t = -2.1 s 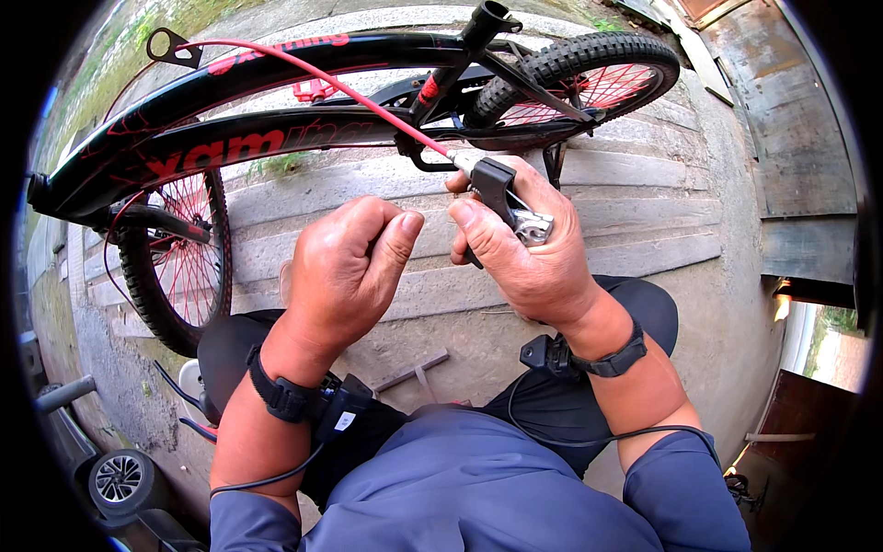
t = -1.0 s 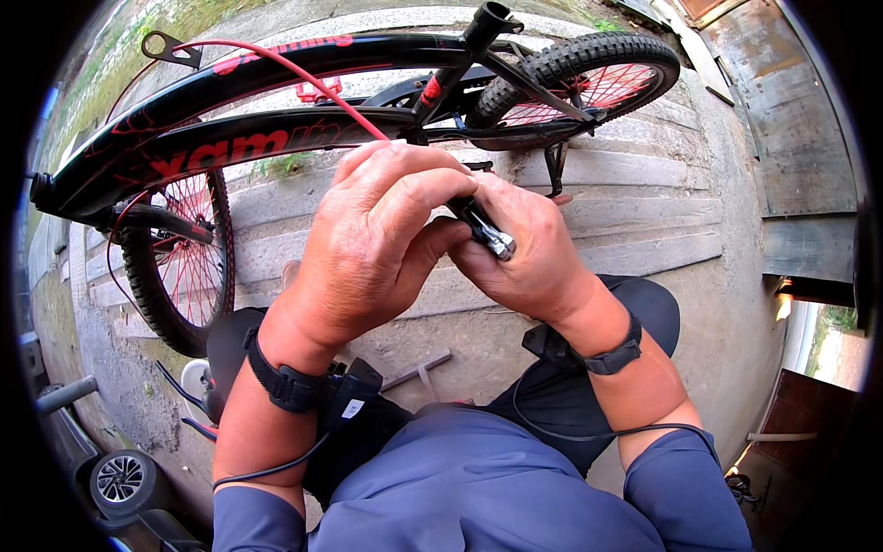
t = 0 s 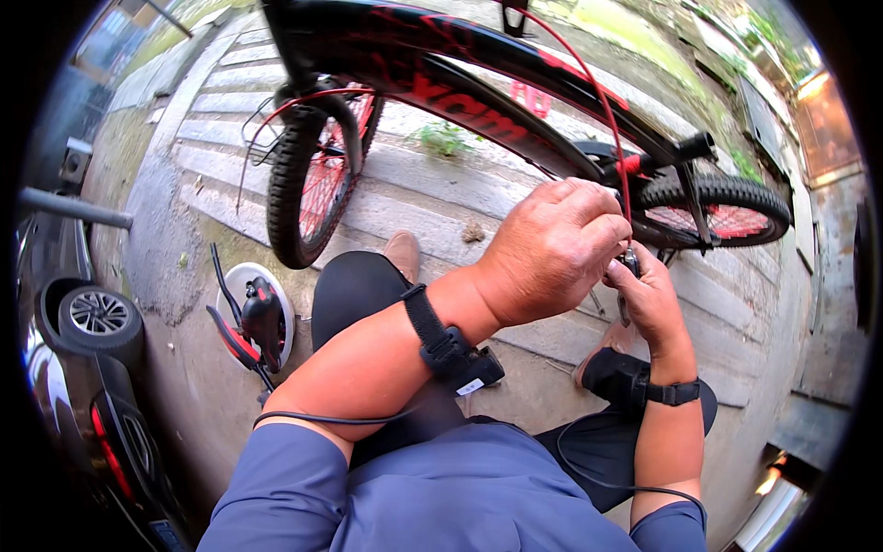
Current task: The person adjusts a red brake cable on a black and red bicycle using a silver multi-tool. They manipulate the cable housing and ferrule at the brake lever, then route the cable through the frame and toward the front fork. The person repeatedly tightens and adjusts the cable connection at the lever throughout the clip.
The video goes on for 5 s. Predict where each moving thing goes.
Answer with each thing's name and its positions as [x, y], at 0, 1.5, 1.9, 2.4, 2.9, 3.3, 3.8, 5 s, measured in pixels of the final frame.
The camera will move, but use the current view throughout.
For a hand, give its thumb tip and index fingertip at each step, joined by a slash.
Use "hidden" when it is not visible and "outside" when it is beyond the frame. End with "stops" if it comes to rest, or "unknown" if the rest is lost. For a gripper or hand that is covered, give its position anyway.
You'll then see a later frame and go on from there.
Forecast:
black and red bicycle: [510, 117] [530, 106] [526, 100] [493, 99] [511, 103] [514, 113] [511, 112] [487, 113]
left hand: [611, 251]/[622, 231] [295, 349]/[291, 344] [230, 319]/[227, 313] [263, 237]/[252, 214] [339, 232]/[319, 216] [394, 229]/[377, 224] [417, 211]/[405, 208] [200, 291]/[209, 290]
right hand: [608, 262]/[603, 250] [579, 106]/[600, 60] [431, 27]/outside [413, 22]/[446, 3] [429, 26]/[460, 9] [423, 33]/[450, 17] [416, 37]/[443, 18] [404, 50]/[441, 15]

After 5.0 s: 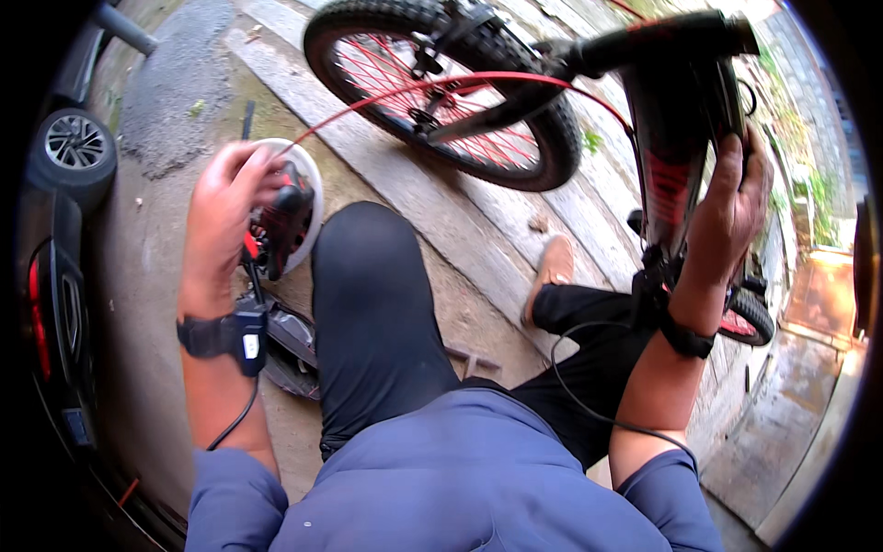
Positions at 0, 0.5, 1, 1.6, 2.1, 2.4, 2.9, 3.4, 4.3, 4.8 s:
black and red bicycle: [676, 172] [702, 182] [714, 196] [718, 192] [712, 180] [712, 175] hidden hidden [665, 187] [703, 243]
gray fabric tool bag: [290, 352] [290, 352] [290, 352] [290, 352] [290, 352] [232, 338] [266, 344] [279, 339] [302, 370] [335, 408]
left hand: [274, 153]/[283, 156] [331, 293]/[329, 301] [340, 303]/[338, 308] [351, 339]/[349, 342] [359, 383]/[359, 385] [337, 367]/[332, 355] [303, 381]/[296, 376] [311, 379]/[305, 374] [223, 264]/[223, 253] [382, 214]/[384, 192]
right hand: [731, 138]/[743, 125] [763, 160]/[761, 143] [777, 182]/[777, 168] [776, 185]/[782, 158] [775, 152]/[773, 133] [773, 146]/[770, 129] unknown

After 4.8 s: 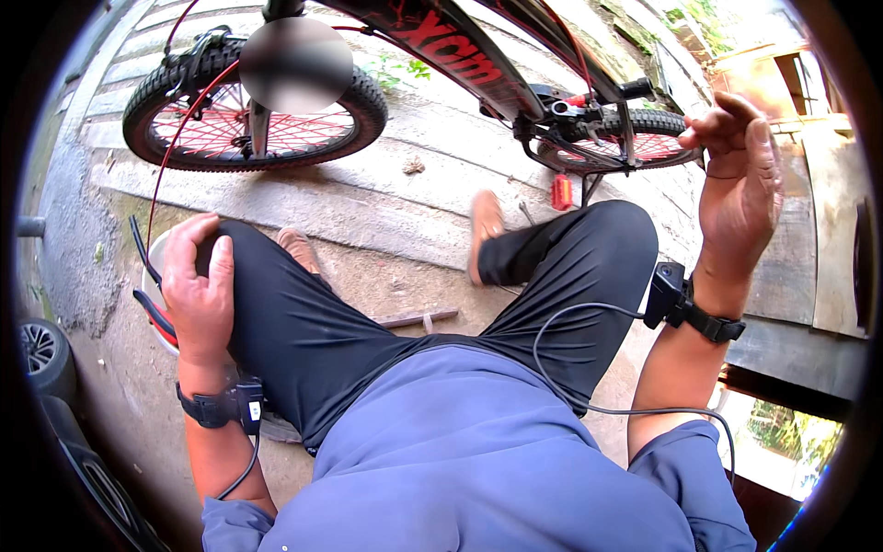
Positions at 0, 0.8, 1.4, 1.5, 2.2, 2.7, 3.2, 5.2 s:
small metal multi-tool wrench: [526, 213] [526, 213] hidden hidden hidden [427, 236] [327, 230] [215, 119]
left hand: [219, 241]/[212, 223] [236, 213]/[240, 204] [230, 207]/[233, 202] [237, 208]/[225, 199] [259, 184]/[245, 180] [229, 224]/[233, 217] [311, 252]/[308, 223] [194, 141]/[203, 130]
right hand: [761, 127]/[717, 91] [562, 259]/[558, 262] [509, 231]/[519, 224] [505, 226]/[516, 223] [502, 223]/[505, 227] [420, 238]/[418, 230] [328, 196]/[319, 194] [222, 97]/[221, 60]

